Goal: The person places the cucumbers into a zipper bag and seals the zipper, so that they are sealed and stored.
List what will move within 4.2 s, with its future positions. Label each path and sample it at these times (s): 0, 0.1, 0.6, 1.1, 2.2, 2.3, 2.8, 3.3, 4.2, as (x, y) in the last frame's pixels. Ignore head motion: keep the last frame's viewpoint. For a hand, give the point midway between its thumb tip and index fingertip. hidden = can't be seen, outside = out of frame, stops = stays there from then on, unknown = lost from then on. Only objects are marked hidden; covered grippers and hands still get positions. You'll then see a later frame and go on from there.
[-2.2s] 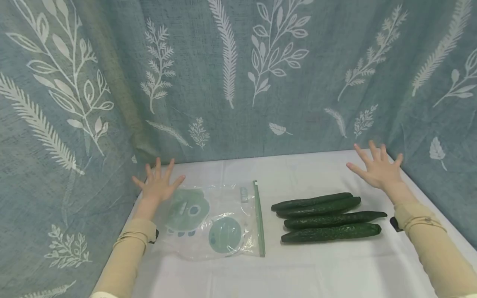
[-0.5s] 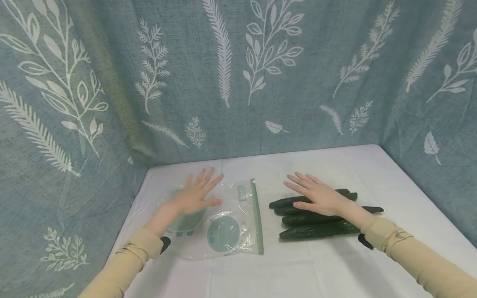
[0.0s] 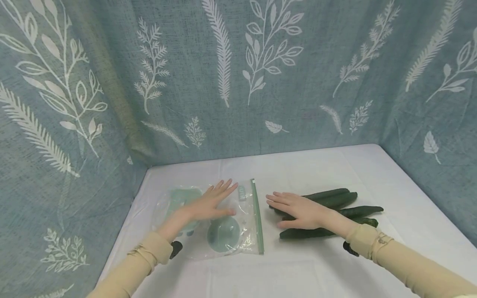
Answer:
left hand: (228, 196) (230, 199) (240, 213) (243, 219) (243, 223) (243, 223) (239, 219) (235, 212) (235, 213)
right hand: (262, 211) (260, 214) (254, 226) (252, 232) (247, 239) unknown

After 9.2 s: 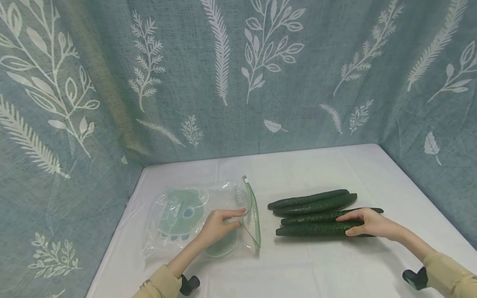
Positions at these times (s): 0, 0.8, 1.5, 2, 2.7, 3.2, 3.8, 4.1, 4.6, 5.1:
green cucumber: (326, 229) (311, 221) (293, 221) (284, 221) (266, 226) (252, 227) (238, 229) (233, 228) (224, 230) (214, 235)
right hand: (327, 224) (313, 218) (296, 216) (285, 217) (268, 219) (255, 221) (240, 224) (238, 222) (230, 227) (221, 227)

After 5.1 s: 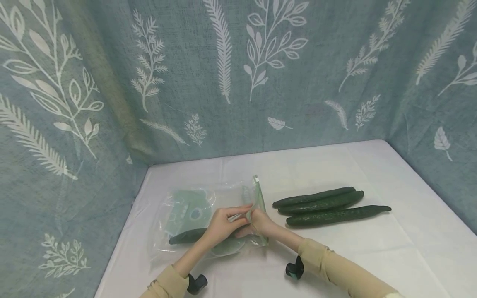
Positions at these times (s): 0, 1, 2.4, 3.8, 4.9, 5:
right hand: (225, 225) (225, 230) (247, 217) (307, 204) (327, 211) (327, 211)

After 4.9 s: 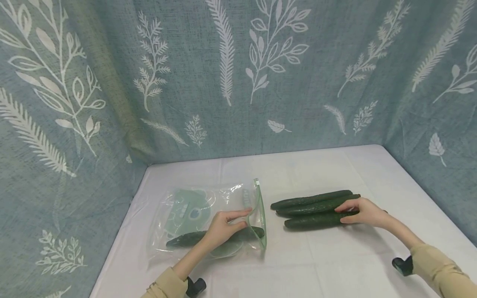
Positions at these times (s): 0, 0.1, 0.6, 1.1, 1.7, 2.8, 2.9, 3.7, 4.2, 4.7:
green cucumber: (335, 219) (336, 220) (337, 225) (338, 226) (338, 225) (337, 226) (337, 226) (336, 226) (329, 219) (313, 218)
right hand: (325, 213) (325, 214) (327, 222) (328, 224) (328, 224) (334, 224) (335, 224) (338, 223) (332, 219) (319, 219)

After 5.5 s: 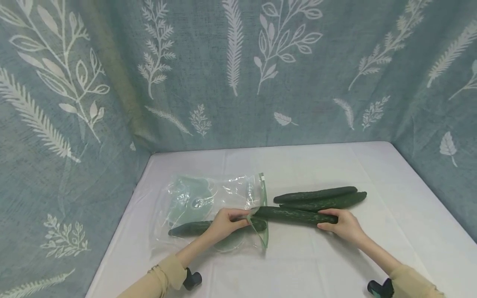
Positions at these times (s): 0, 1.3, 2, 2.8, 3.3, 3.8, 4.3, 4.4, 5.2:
green cucumber: (300, 215) (266, 215) (246, 213) (231, 211) (223, 213) (218, 215) stops
right hand: (306, 217) (269, 213) (251, 210) (239, 209) (233, 208) (234, 205) (233, 206) (233, 206) (246, 206)

